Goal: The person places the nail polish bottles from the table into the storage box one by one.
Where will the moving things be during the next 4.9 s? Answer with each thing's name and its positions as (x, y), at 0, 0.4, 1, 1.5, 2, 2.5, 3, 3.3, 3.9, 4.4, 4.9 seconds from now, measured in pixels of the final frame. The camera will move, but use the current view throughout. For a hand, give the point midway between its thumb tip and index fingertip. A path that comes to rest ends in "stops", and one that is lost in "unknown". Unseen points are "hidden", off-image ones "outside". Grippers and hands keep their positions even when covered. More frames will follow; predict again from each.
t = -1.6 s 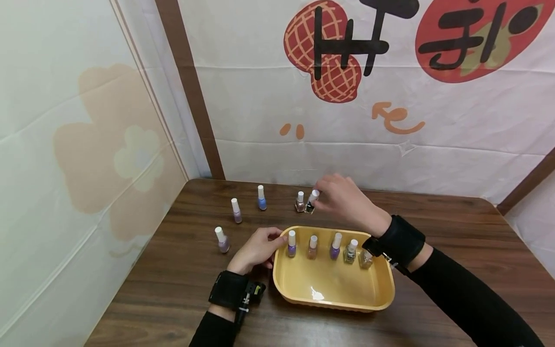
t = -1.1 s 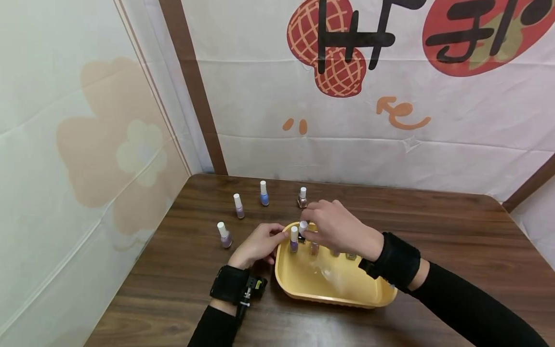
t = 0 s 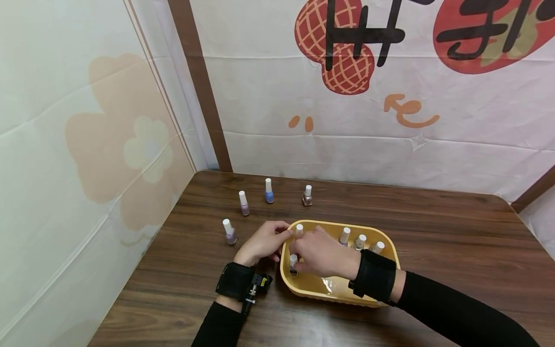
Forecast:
left hand: (284, 231) (284, 231) (284, 231) (284, 231) (284, 231) (285, 231) (279, 225) (237, 197) (216, 223) (223, 230) (223, 230)
right hand: (285, 265) (284, 266) (286, 267) (284, 262) (343, 205) (383, 216) (365, 228) stops

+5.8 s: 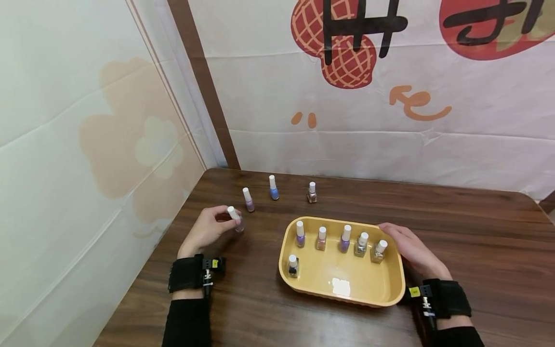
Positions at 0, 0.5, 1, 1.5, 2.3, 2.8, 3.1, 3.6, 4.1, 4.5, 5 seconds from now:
lilac nail polish bottle: (235, 219) (251, 213) (277, 215) (303, 230) (321, 253) (323, 260) (323, 262) stops
left hand: (229, 218) (246, 212) (272, 215) (296, 232) (314, 253) (316, 259) stops

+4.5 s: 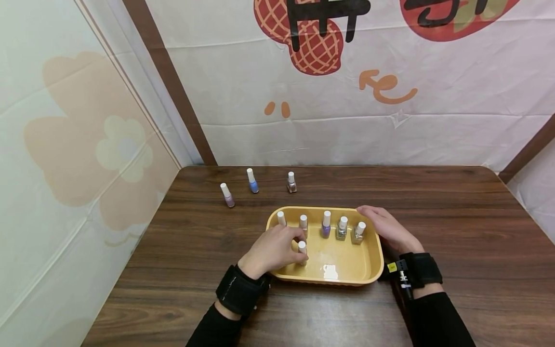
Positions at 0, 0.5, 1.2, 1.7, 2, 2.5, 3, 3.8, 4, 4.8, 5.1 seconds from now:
mauve nail polish bottle: (227, 195) (227, 195) (227, 195) (227, 195) (223, 195) (224, 194) (225, 194) (229, 195) (232, 195) (240, 188) (248, 186)
left hand: (294, 252) (293, 250) (253, 216) (208, 195) (209, 191) (216, 191) (215, 193) (218, 193) (221, 193) (230, 186) (237, 186)

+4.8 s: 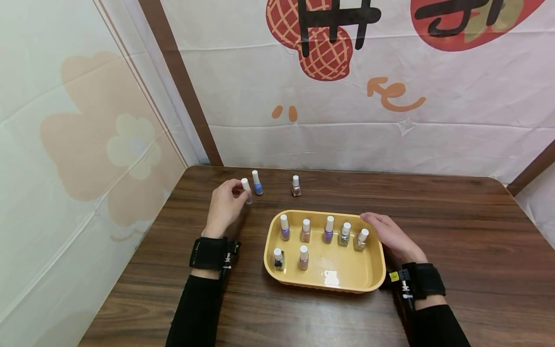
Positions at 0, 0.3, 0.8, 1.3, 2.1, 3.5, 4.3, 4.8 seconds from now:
mauve nail polish bottle: (247, 191) (255, 189) (266, 192) (289, 204) (330, 241) (331, 256) stops
left hand: (236, 188) (244, 188) (256, 192) (279, 205) (320, 242) (318, 255) stops

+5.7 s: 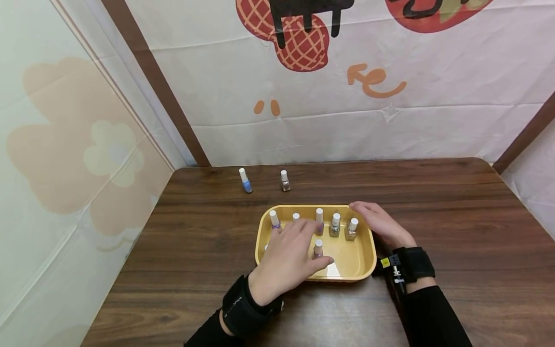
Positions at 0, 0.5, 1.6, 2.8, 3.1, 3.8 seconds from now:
left hand: (314, 245) (257, 194) (231, 178) (234, 182) stops

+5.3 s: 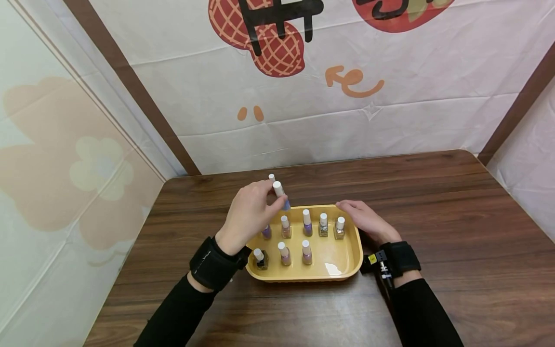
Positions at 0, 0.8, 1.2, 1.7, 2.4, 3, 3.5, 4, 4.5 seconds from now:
blue nail polish bottle: (282, 196) (314, 221) (322, 232) (325, 242) (326, 251) (325, 257) (327, 254) stops
left hand: (272, 199) (300, 222) (309, 232) (312, 241) (312, 249) (311, 255) (314, 252) stops

